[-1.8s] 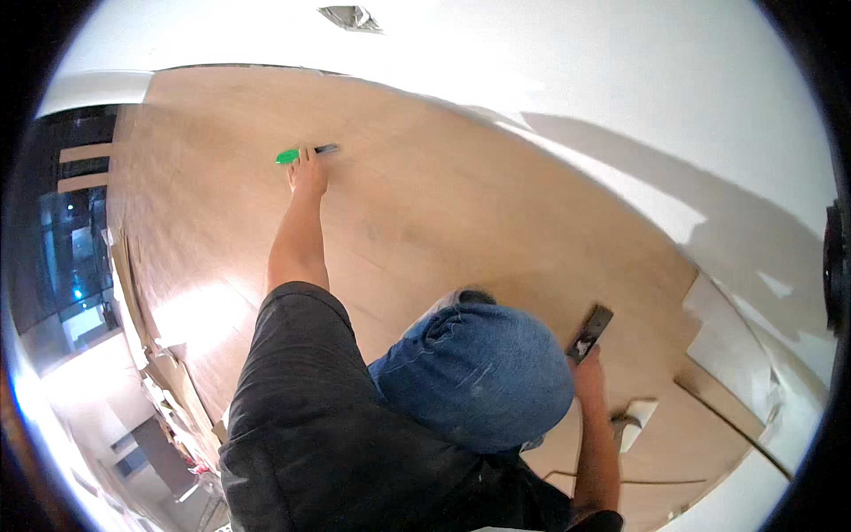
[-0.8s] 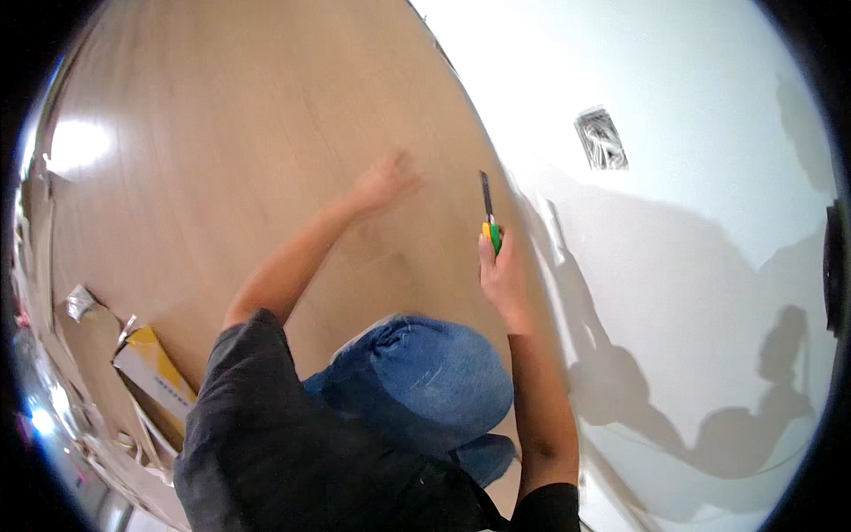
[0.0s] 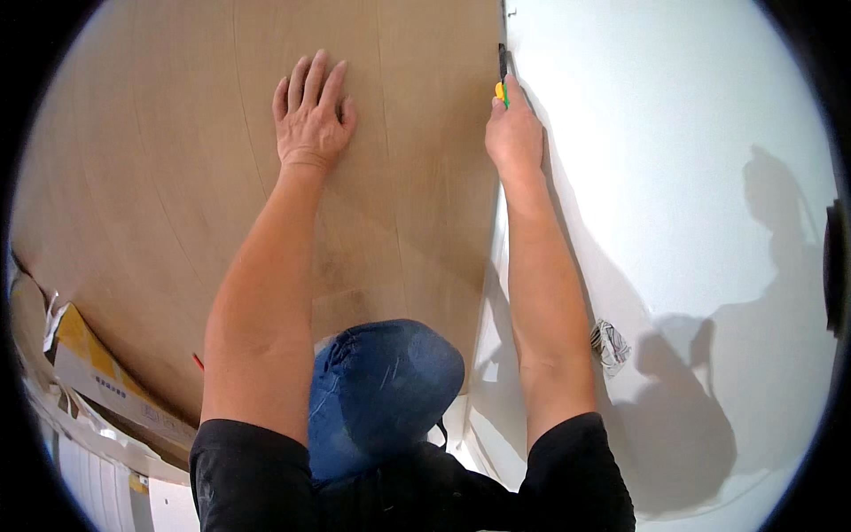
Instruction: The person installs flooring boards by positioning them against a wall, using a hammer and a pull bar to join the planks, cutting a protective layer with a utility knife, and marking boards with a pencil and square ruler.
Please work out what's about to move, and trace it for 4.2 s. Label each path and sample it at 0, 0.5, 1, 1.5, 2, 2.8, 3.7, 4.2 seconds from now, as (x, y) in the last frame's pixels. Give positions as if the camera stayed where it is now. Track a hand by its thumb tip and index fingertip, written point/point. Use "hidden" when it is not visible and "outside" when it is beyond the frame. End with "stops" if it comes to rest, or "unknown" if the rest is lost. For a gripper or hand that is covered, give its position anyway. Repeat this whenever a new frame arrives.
green and yellow utility knife: (501, 89) (505, 90) (508, 81) (502, 77) (512, 80) (508, 95) (455, 245) (373, 331)
left hand: (346, 98)/(342, 61) (352, 97)/(352, 58) (344, 95)/(331, 57) (340, 92)/(329, 54) (351, 92)/(340, 54) (347, 96)/(334, 59) (343, 93)/(340, 54) (359, 44)/(360, 11)
right hand: (501, 101)/(515, 82) (502, 102)/(513, 81) (502, 89)/(512, 66) (503, 90)/(509, 66) (508, 91)/(516, 69) (507, 108)/(513, 83) (457, 258)/(456, 271) (418, 385)/(436, 376)

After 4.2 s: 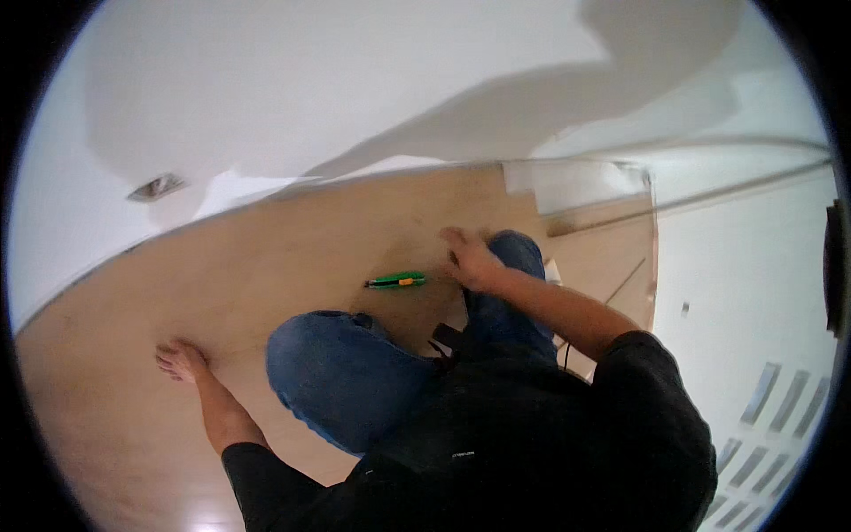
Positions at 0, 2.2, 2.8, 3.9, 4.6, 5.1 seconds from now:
light wood flooring board: (691, 203) (691, 203) (691, 203) (678, 221) (595, 230) (547, 222)
light wood flooring board: (634, 297) (629, 307) (622, 337) hidden hidden hidden
left hand: (175, 339)/(158, 345) (617, 240)/(613, 230) (535, 258)/(524, 256) (708, 218)/(700, 209) (526, 243)/(501, 243) (517, 250)/(507, 256)
right hand: (449, 264)/(451, 232) (538, 364)/(536, 369) (594, 406)/(585, 416) (679, 278)/(677, 266) (644, 243)/(631, 238) (608, 223)/(597, 227)

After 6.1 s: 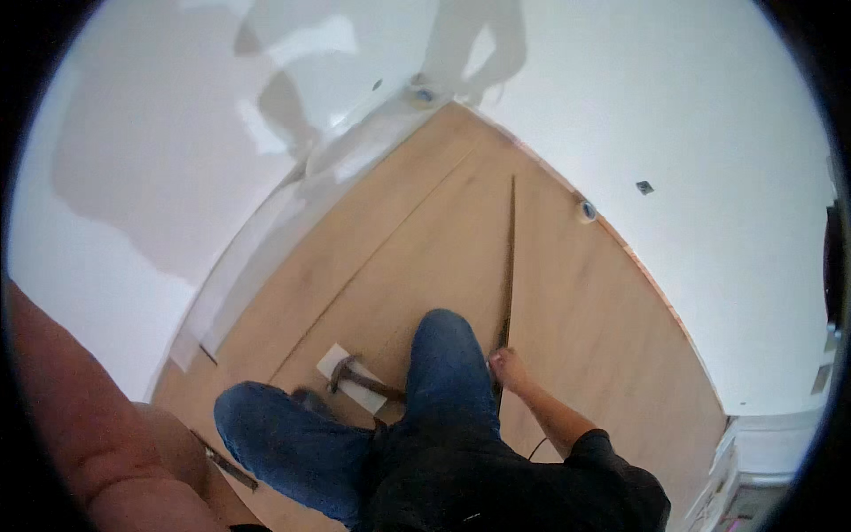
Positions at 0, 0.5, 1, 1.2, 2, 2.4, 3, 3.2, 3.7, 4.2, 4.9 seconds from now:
light wood flooring board: (545, 332) (591, 275) (567, 338) (533, 313) stops
metal square ruler: (483, 358) (483, 358) (483, 358) (483, 358) (483, 358) (470, 309) (304, 294) (280, 330) (212, 396) (210, 389) (210, 389)
white foam underlay strip: (273, 226) (273, 226) (273, 226) (273, 226) (273, 226) (273, 226) (273, 226) (273, 226) (273, 226) (273, 226) (174, 307)
left hand: (289, 394)/(283, 356) (454, 354)/(458, 328) (512, 394)/(519, 374) (534, 420)/(542, 404) (295, 462)/(294, 445) outside (118, 476)/(95, 470) (120, 441)/(99, 436) (221, 399)/(213, 399) (191, 399)/(190, 398) (165, 355)/(164, 352)
right hand: (490, 360)/(494, 359) (533, 367)/(531, 374) (578, 392)/(570, 407) (589, 407)/(581, 423) (476, 385)/(481, 378) (479, 338)/(482, 331) (336, 337)/(333, 329) (325, 370)/(315, 363) (257, 404)/(250, 397) (261, 366)/(259, 362) (176, 342)/(166, 333)

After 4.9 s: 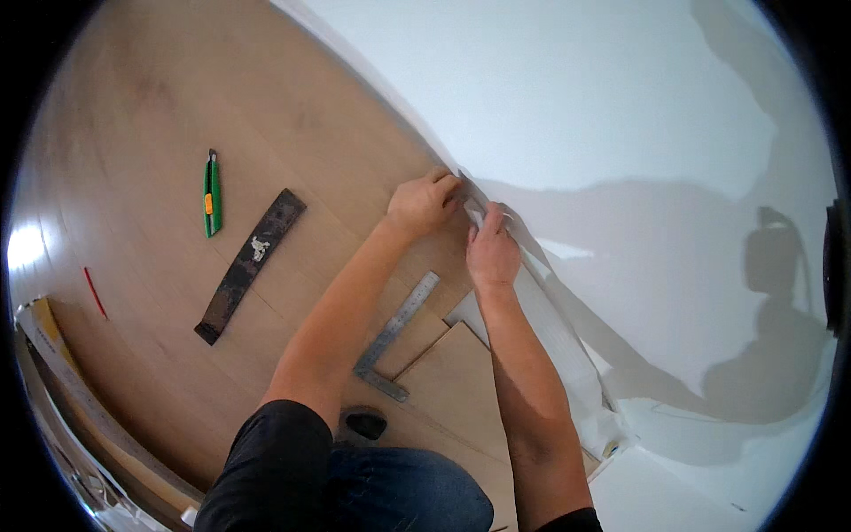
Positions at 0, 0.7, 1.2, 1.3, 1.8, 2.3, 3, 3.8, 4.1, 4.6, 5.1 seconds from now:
white foam underlay strip: (545, 286) (535, 292) (549, 340) (561, 357) (547, 367) (588, 413) (568, 404) (584, 410) (601, 468) (561, 460) (527, 446)
left hand: (455, 198)/(459, 192) (461, 202)/(459, 198) (460, 199)/(459, 192) (459, 199)/(458, 192) (470, 242)/(478, 230) (461, 230)/(471, 220) (546, 373)/(554, 367) (536, 356)/(547, 361) (542, 360)/(553, 362) (589, 427)/(598, 422) (582, 425)/(592, 421)
right hand: (473, 233)/(491, 210) (464, 215)/(474, 206) (538, 307)/(540, 294) (567, 341)/(570, 332) (550, 362)/(568, 345) (592, 413)/(597, 409) (587, 406)/(592, 396) (609, 423)/(610, 420) (617, 508)/(615, 509) (582, 495)/(586, 494) (611, 435)/(607, 436)

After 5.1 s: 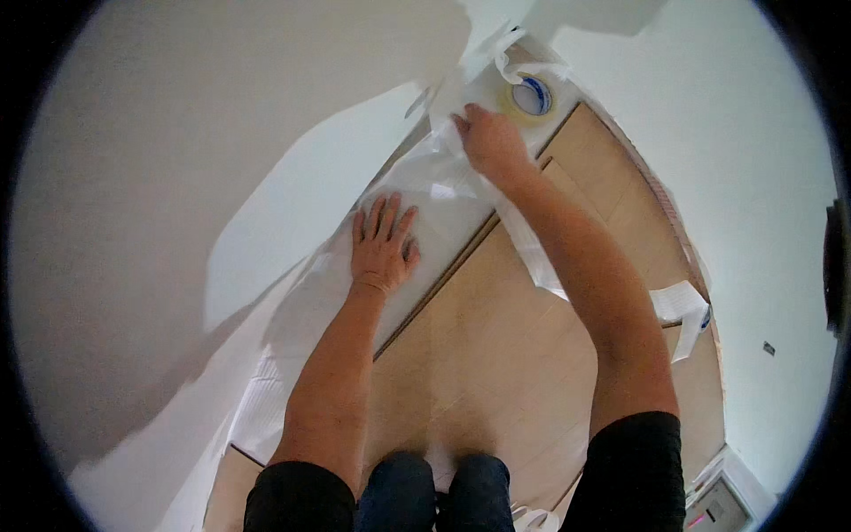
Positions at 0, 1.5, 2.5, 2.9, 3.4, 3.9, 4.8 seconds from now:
white foam underlay strip: (525, 239) (687, 404) (687, 404) (687, 404) hidden hidden hidden
left hand: (417, 244)/(416, 207) (406, 262)/(410, 226) (405, 254)/(411, 218) (393, 249)/(390, 217) outside outside (341, 521)/(344, 523)
right hand: (473, 123)/(485, 119) (484, 90)/(494, 71) (531, 256)/(560, 227) (540, 383)/(563, 364) (538, 350)/(559, 330) (370, 489)/(349, 477) (310, 493)/(294, 487)

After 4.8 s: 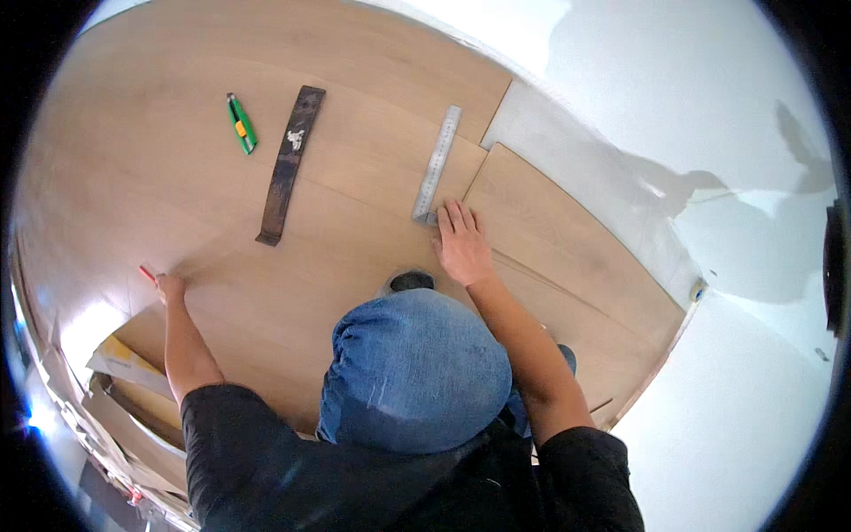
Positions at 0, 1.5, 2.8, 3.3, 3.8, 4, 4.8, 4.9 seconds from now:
metal square ruler: (436, 166) (435, 138) (440, 132) (435, 136) (435, 137) (436, 136) (441, 128) (442, 128)
red pencil: (150, 277) (480, 158) (487, 153) (489, 152) (490, 148) (490, 147) stops
left hand: (174, 274)/(168, 280) (445, 121)/(455, 94) (452, 112)/(464, 87) (451, 109)/(466, 82) (451, 109)/(467, 78) (452, 108)/(467, 78) (453, 113)/(465, 85) (453, 113)/(465, 85)
right hand: (435, 237)/(440, 209) (447, 200)/(455, 190) (444, 200)/(452, 192) (449, 196)/(457, 191) (452, 194)/(458, 189) stops

